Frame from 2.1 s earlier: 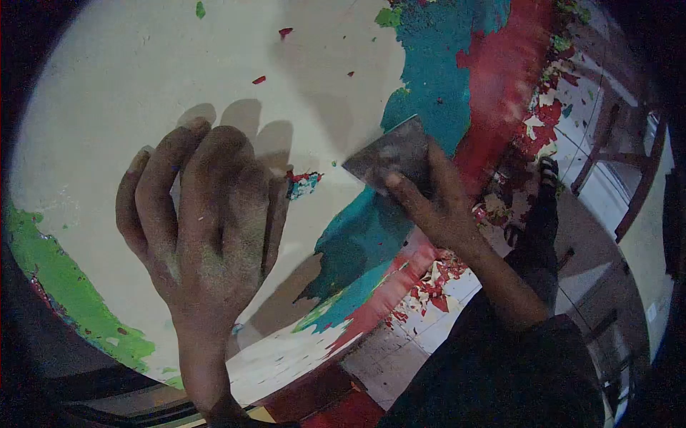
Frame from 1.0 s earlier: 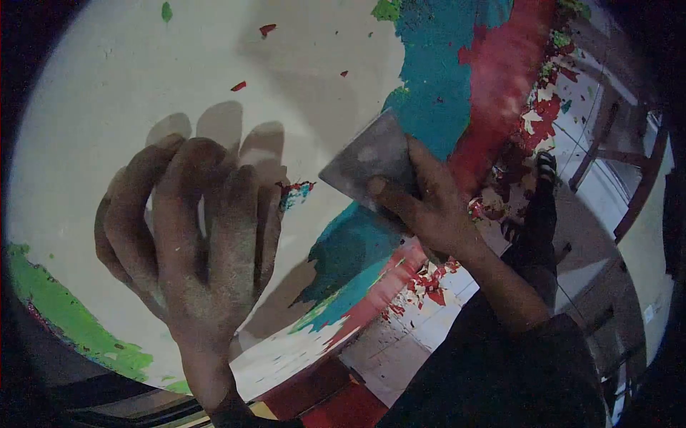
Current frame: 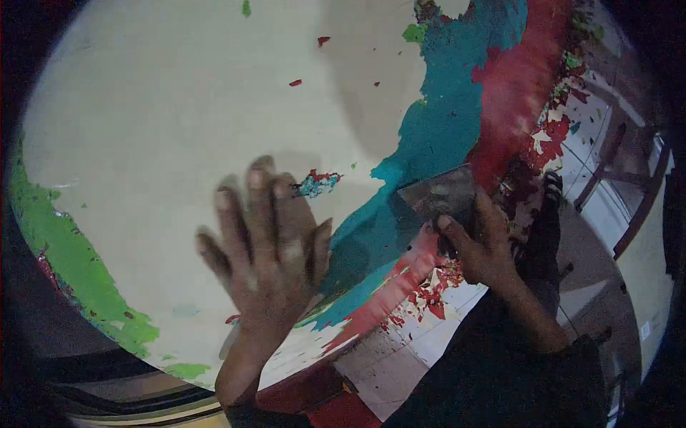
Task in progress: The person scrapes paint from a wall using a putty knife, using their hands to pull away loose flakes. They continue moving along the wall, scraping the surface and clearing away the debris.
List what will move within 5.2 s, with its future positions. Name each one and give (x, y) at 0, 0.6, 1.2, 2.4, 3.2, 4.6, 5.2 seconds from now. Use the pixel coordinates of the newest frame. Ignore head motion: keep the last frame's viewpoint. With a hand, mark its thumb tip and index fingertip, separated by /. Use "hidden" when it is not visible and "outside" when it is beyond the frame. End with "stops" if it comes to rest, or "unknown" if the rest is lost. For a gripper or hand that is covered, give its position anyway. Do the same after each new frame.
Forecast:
metal putty knife: (445, 209) (445, 208) (398, 172) (332, 284) (292, 337) stops
left hand: (322, 226)/(275, 179) (328, 234)/(334, 182) (315, 226)/(296, 191) (325, 284)/(326, 256) (245, 315)/(297, 319) (252, 323)/(298, 330) (253, 302)/(299, 322)
right hand: (445, 217)/(447, 189) (443, 215)/(444, 191) (385, 183)/(400, 163) (353, 295)/(343, 262) (332, 183)/(337, 115) (323, 184)/(312, 150) (317, 185)/(312, 110)

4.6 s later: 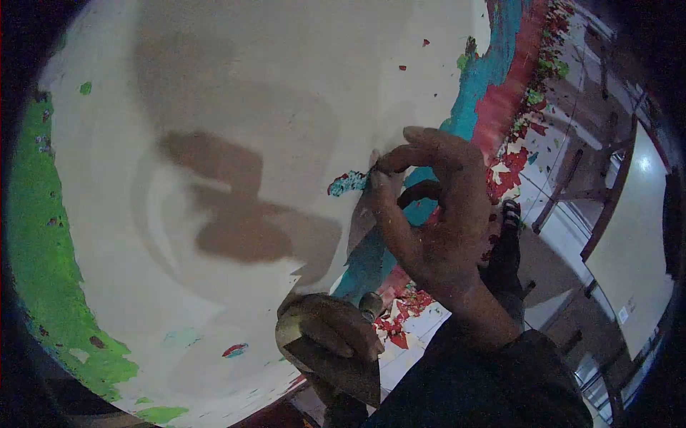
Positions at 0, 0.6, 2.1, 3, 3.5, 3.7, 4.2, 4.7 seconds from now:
metal putty knife: (338, 367) (334, 365) (445, 196) (395, 243) (389, 240) (391, 235) (401, 232) (400, 224)
left hand: (284, 354)/(342, 354) (277, 327)/(332, 347) (367, 239)/(354, 202) (370, 229)/(367, 201) (358, 242)/(374, 200) (375, 234)/(369, 191) (382, 259)/(374, 206) (375, 240)/(375, 201)
right hand: (386, 181)/(406, 137) (377, 182)/(416, 99) (435, 210)/(442, 190) (398, 250)/(387, 236) (392, 241)/(378, 232) (393, 232)/(382, 229) (402, 239)/(398, 236) (400, 233)/(397, 226)

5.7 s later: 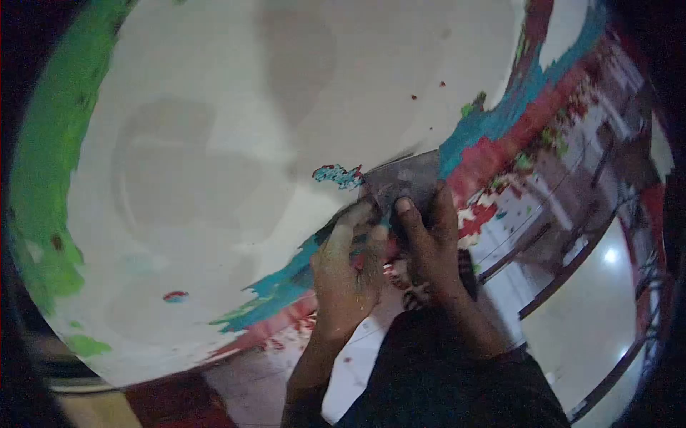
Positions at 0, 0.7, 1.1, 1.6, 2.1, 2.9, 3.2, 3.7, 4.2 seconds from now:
metal putty knife: (407, 193) (404, 181) (406, 182) (406, 179) (401, 179) (401, 171) stops
left hand: (380, 226)/(363, 210) (373, 188)/(380, 185) (378, 192)/(388, 194) (378, 187)/(387, 190) (373, 187)/(389, 196) (372, 186)/(384, 189) (380, 180)/(394, 190) (376, 182)/(390, 191) (377, 184)/(390, 186)
right hand: (404, 199)/(411, 190) (406, 193)/(405, 171) (401, 194)/(411, 175) (406, 194)/(408, 170) (402, 192)/(405, 170) (405, 190)/(406, 161) (410, 187)/(412, 160) (410, 189)/(412, 158) (408, 187)/(413, 168)

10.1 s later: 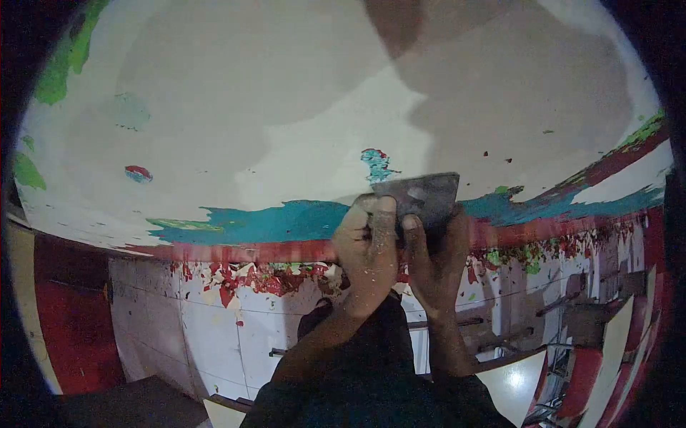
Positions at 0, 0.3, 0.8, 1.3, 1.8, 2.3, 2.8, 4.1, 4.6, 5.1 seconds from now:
metal putty knife: (415, 204) (418, 183) (421, 181) (431, 194) (431, 195) (426, 191) (421, 188) (474, 201) (475, 276) (509, 202)
left hand: (388, 201)/(396, 211) (381, 173)/(389, 192) (381, 170)/(386, 191) (392, 183)/(396, 200) (395, 182)/(392, 210) (391, 181)/(389, 204) (382, 181)/(385, 200) (347, 224)/(344, 212) (374, 201)/(405, 153) (501, 207)/(487, 199)
right hand: (413, 222)/(426, 209) (412, 209)/(428, 188) (414, 204)/(431, 190) (422, 216)/(438, 195) (421, 215)/(437, 192) (415, 209)/(434, 190) (416, 209)/(432, 193) (453, 211)/(464, 193) (469, 280)/(479, 267) (503, 220)/(509, 199)

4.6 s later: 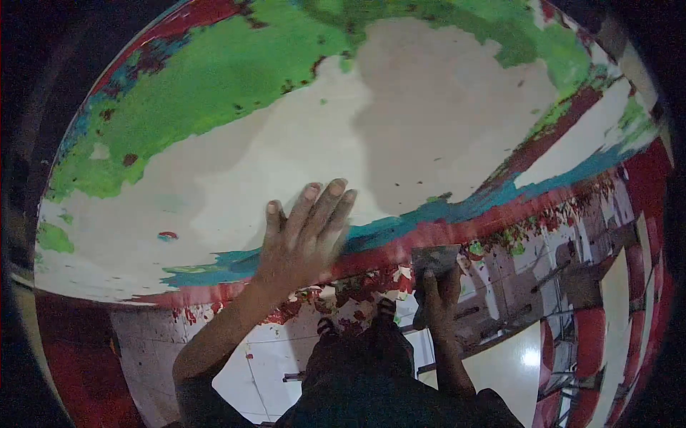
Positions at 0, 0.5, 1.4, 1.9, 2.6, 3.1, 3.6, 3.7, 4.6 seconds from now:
metal putty knife: (432, 269) (436, 209) (456, 226) (457, 224) (453, 216) (459, 217) (459, 216) (459, 216) (439, 203)
left hand: (333, 230)/(345, 196) (427, 215)/(417, 210) (413, 193)/(413, 187) (424, 193)/(420, 193) (426, 194)/(417, 193) (423, 194)/(410, 188) (420, 193)/(405, 186) (418, 193)/(409, 188) (413, 203)/(408, 207)
right hand: (427, 273)/(434, 261) (433, 223)/(439, 205) (457, 231)/(455, 217) (458, 231)/(455, 218) (451, 223)/(451, 206) (458, 224)/(458, 206) (458, 223)/(457, 210) (457, 222)/(457, 209) (441, 212)/(443, 199)

